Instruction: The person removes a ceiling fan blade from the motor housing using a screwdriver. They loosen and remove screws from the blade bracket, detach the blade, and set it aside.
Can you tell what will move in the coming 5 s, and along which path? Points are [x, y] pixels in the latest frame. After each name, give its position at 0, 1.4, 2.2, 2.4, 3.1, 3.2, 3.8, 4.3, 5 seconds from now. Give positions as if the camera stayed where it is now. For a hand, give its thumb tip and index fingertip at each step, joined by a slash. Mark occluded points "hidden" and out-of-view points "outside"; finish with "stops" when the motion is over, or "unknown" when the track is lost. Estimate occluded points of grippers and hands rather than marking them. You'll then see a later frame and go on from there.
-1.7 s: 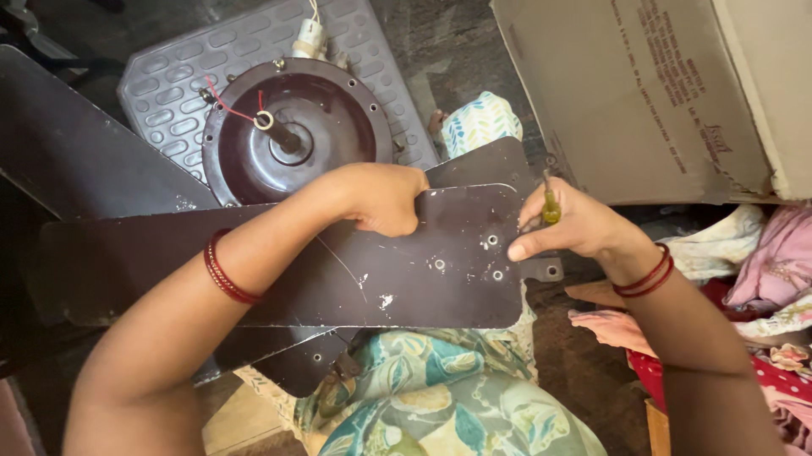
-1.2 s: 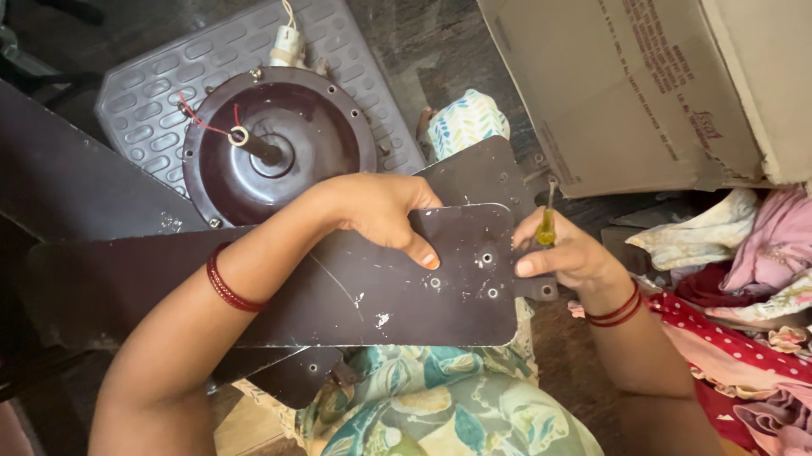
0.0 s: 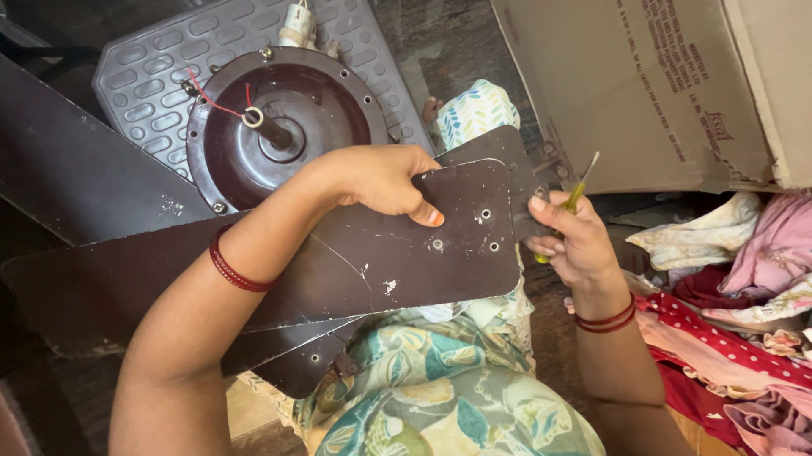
dark brown fan blade: [285, 260] [295, 256] [290, 260] [290, 263] [269, 285] [262, 287] [231, 304] [230, 298] [221, 299]
yellow screwdriver: [572, 200] [569, 176] [560, 171] [557, 167] [527, 140] [522, 84] [410, 67] [377, 75] [349, 81]
metal blade bracket: [530, 209] [524, 187] [513, 182] [509, 182] [481, 181] [475, 175] [456, 187] [449, 184] [424, 184]
round fan motor housing: [287, 137] [287, 137] [287, 137] [287, 137] [287, 137] [287, 137] [287, 137] [285, 131] [264, 132]
left hand: [435, 224]/[447, 213] [425, 205]/[435, 196] [415, 206]/[419, 189] [415, 208]/[418, 193] [383, 214]/[383, 198] [376, 214]/[376, 197] [363, 228]/[355, 206] [358, 226]/[349, 202] [333, 226]/[329, 211]
right hand: [539, 202]/[545, 214] [533, 184]/[545, 199] [524, 176]/[533, 197] [520, 172]/[529, 194] [501, 142]/[468, 153] [489, 91]/[463, 105] [389, 99]/[382, 83] [366, 109]/[363, 81] [351, 100]/[334, 74]

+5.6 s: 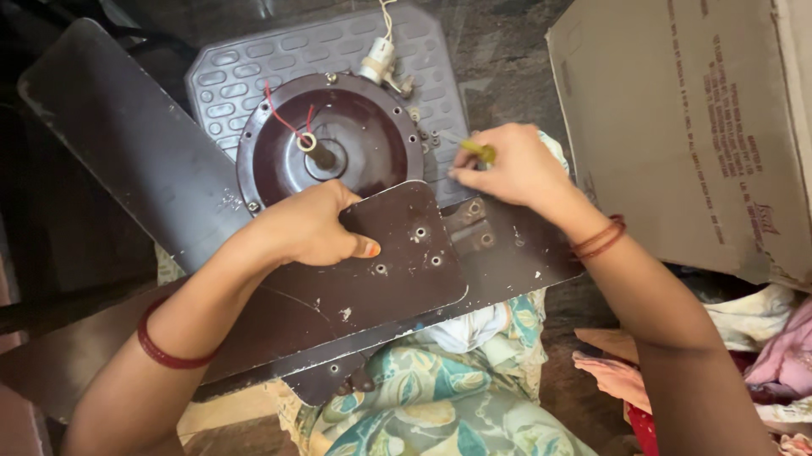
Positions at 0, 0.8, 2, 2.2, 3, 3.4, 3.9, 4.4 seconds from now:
dark brown fan blade: [254, 314] [275, 296] [263, 310] [263, 309] [267, 305] [272, 303] stops
yellow screwdriver: [477, 149] [476, 357] [385, 286] [387, 282] [533, 285] [479, 270] [480, 273] [484, 277]
metal blade bracket: [467, 228] [478, 216] [480, 222] [481, 221] [477, 223] [484, 218] [491, 223] [495, 227]
left hand: [370, 252]/[366, 233] [381, 243]/[378, 228] [388, 245]/[381, 219] [389, 243]/[382, 221] [390, 241]/[383, 215] [389, 242]/[385, 220] [390, 259]/[398, 240] [394, 267]/[391, 235]
right hand: [457, 174]/[462, 161] [441, 351]/[436, 338] [399, 275]/[397, 264] [398, 271]/[402, 263] [499, 264]/[505, 276] [472, 260]/[456, 257] [462, 261]/[457, 251] [465, 266]/[459, 260]

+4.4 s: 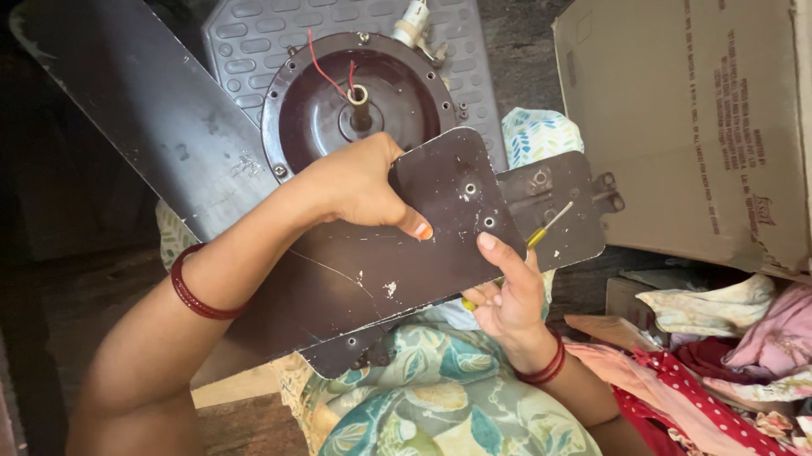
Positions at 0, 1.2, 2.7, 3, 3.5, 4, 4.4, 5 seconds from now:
dark brown fan blade: [292, 272] [312, 260] [253, 170] [249, 169] [254, 171] [253, 171] [241, 167] [237, 167]
yellow screwdriver: [528, 246] [479, 57] [463, 68] stops
metal blade bracket: [527, 200] [603, 296] [499, 243] [497, 248] stops
left hand: [421, 237]/[415, 206] [490, 322]/[496, 282] [421, 252]/[434, 228] [424, 255]/[435, 230] [427, 258]/[438, 229] [421, 255]/[435, 228] stops
right hand: [489, 241]/[482, 235] [471, 75]/[476, 59] [519, 235]/[521, 219] [518, 240]/[523, 227] [517, 241]/[520, 233] [503, 138]/[497, 118] [459, 120]/[452, 100] [470, 142]/[471, 130]

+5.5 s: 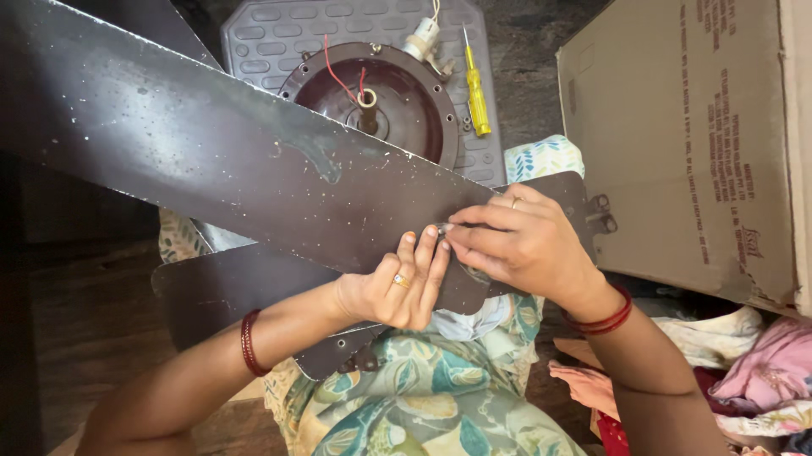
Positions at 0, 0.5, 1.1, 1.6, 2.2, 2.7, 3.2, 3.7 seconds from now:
metal blade bracket: [482, 269] [488, 265] [499, 254] [500, 261] [491, 267] stops
right hand: [454, 249]/[454, 236] [470, 226]/[464, 206] [480, 125]/[468, 113] [475, 120]/[475, 111] [467, 234]/[455, 225] [462, 231]/[449, 220] [453, 228]/[449, 218] [460, 237]/[451, 223]

